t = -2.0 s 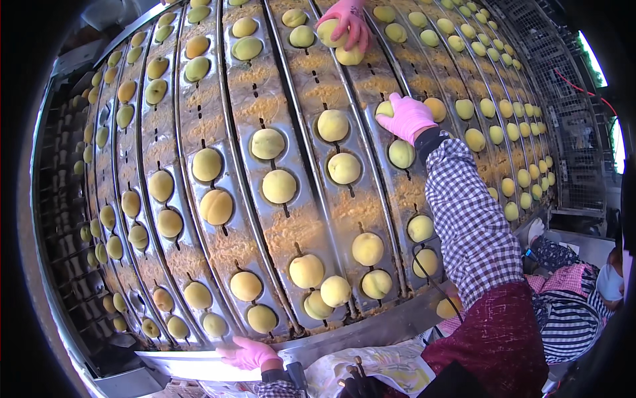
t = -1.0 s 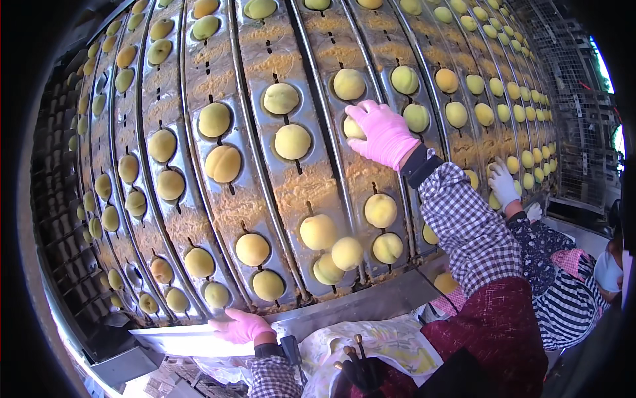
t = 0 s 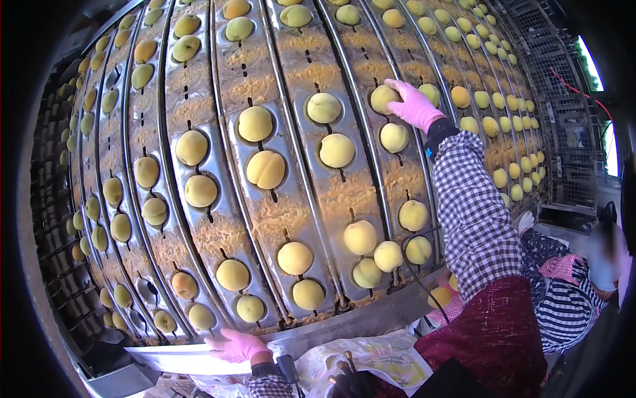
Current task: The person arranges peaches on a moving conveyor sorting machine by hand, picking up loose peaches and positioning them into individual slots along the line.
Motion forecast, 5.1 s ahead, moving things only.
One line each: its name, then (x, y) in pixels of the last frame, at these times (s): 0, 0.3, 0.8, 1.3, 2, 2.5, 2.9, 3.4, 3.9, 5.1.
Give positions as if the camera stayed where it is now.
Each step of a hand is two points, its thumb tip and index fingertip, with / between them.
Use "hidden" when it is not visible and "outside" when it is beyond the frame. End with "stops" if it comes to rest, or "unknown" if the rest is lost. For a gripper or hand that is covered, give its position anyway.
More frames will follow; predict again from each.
left hand: (219, 332)/(202, 341) (218, 333)/(202, 341) (220, 333)/(204, 340) (217, 331)/(202, 339) (187, 333)/(174, 341) (187, 334)/(174, 340) (186, 333)/(174, 340) (186, 335)/(174, 340) (180, 337)/(169, 342) (161, 336)/(152, 339)
right hand: (386, 106)/(382, 81) (382, 113)/(378, 83) (387, 111)/(370, 84) (338, 170)/(322, 141) (335, 161)/(345, 125) (335, 158)/(348, 127) (336, 160)/(348, 129) (330, 121)/(328, 92) (329, 110)/(338, 93) (282, 183)/(264, 153)

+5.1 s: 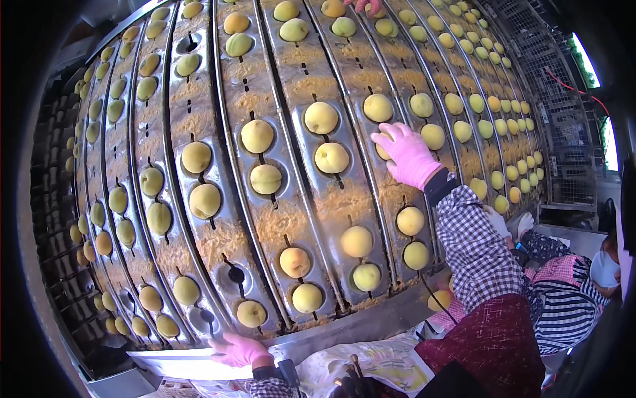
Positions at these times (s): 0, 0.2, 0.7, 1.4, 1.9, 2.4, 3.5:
right hand: (391, 160)/(378, 133) (383, 152)/(392, 120) (385, 156)/(388, 124) (387, 154)/(388, 124) (387, 146)/(395, 120) (380, 118)/(397, 105) (326, 126)/(330, 100)

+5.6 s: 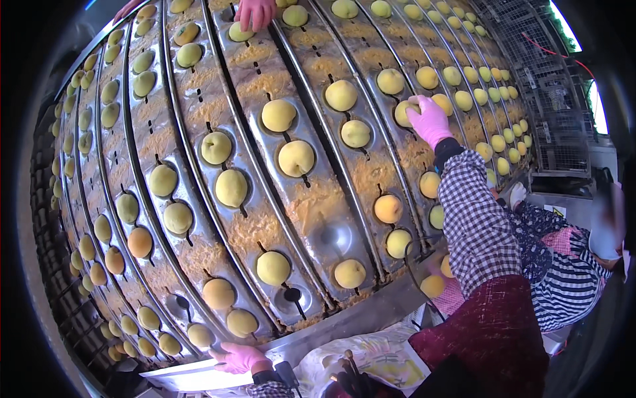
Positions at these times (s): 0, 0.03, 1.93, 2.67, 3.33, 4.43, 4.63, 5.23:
yellow peach: (278, 115) (278, 115) (278, 115) (278, 115) (279, 115) (263, 121) stops
left hand: (219, 345)/(208, 353) (219, 345)/(208, 353) (199, 340)/(186, 348) (188, 353)/(180, 358) (177, 356)/(171, 361) (167, 356)/(161, 360) stops
right hand: (405, 108)/(408, 100) (403, 109)/(407, 100) (379, 71)/(385, 57) (293, 173)/(303, 138) (283, 124)/(289, 95) (234, 186)/(245, 153) (239, 198)/(235, 164) (197, 212)/(192, 179)

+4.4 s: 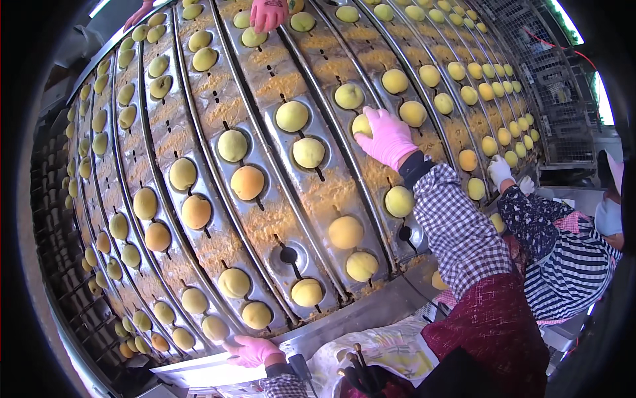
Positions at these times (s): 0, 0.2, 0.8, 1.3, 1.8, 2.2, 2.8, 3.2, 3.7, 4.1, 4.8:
yellow-green peach: (292, 116) (292, 116) (292, 116) (292, 116) (292, 116) (302, 110) (302, 112) (304, 109) (289, 117) stops
left hand: (234, 337)/(221, 344) (234, 336)/(222, 344) (238, 334)/(224, 343) (228, 336)/(215, 345) (208, 343)/(197, 350) stops
right hand: (360, 132)/(370, 107) (363, 144)/(364, 113) (322, 153)/(322, 121) (310, 156)/(312, 128) (314, 144)/(330, 116) (302, 116)/(310, 90) (309, 120)/(308, 94) (301, 117)/(306, 94) (266, 190)/(254, 158) (258, 184)/(270, 156) (255, 139)/(261, 113)

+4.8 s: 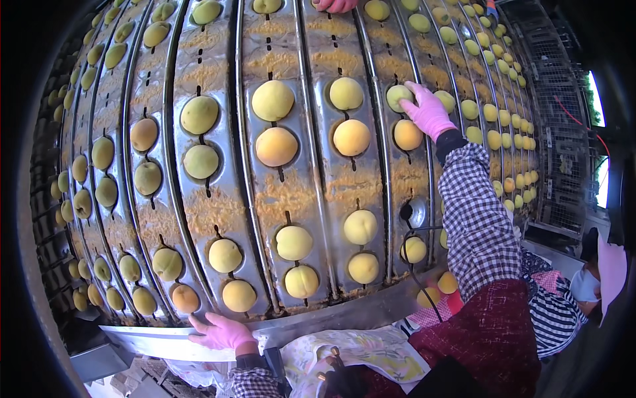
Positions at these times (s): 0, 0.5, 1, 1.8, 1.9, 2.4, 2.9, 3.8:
yellow peach: (346, 94) (346, 94) (347, 92) (359, 93) stops
left hand: (205, 315)/(187, 317) (204, 314)/(187, 317) (208, 312)/(188, 316) (172, 313)/(157, 317) (169, 313)/(155, 317) unknown
right hand: (401, 101)/(408, 84) (407, 91)/(413, 95) (348, 102)/(341, 74) (356, 113)/(372, 87) (355, 134)/(374, 106) (359, 149)/(362, 117) (352, 145)/(367, 111) (351, 137)/(370, 109)

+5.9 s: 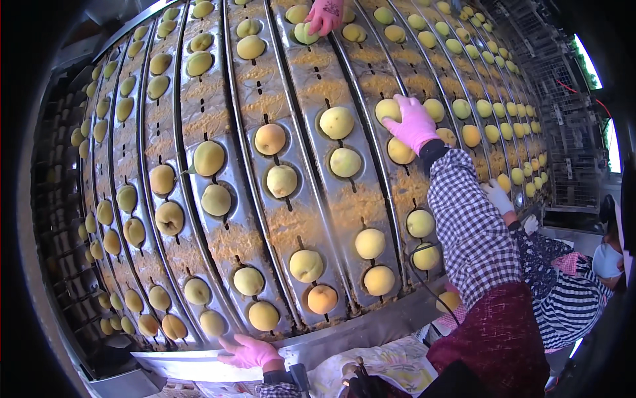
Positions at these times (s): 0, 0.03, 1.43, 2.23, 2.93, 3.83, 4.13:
large yellow peach: (389, 112) (388, 112) (337, 119) stops
orange and green peach: (401, 150) (401, 150) (401, 150) (366, 154) (363, 155) (362, 154) (341, 162)
pale green peach: (345, 162) (345, 162) (345, 162) (345, 162) (345, 162) (345, 162) (294, 174)
left hand: (234, 337)/(217, 340) (234, 336)/(217, 340) (201, 340)/(185, 342) (200, 339)/(185, 340) (191, 338)/(177, 340) unknown
right hand: (386, 121)/(397, 97) (382, 119)/(393, 94) (345, 129)/(337, 99) (354, 170)/(353, 141) (351, 165)/(366, 143) (358, 163)/(379, 142) (296, 173)/(312, 147)

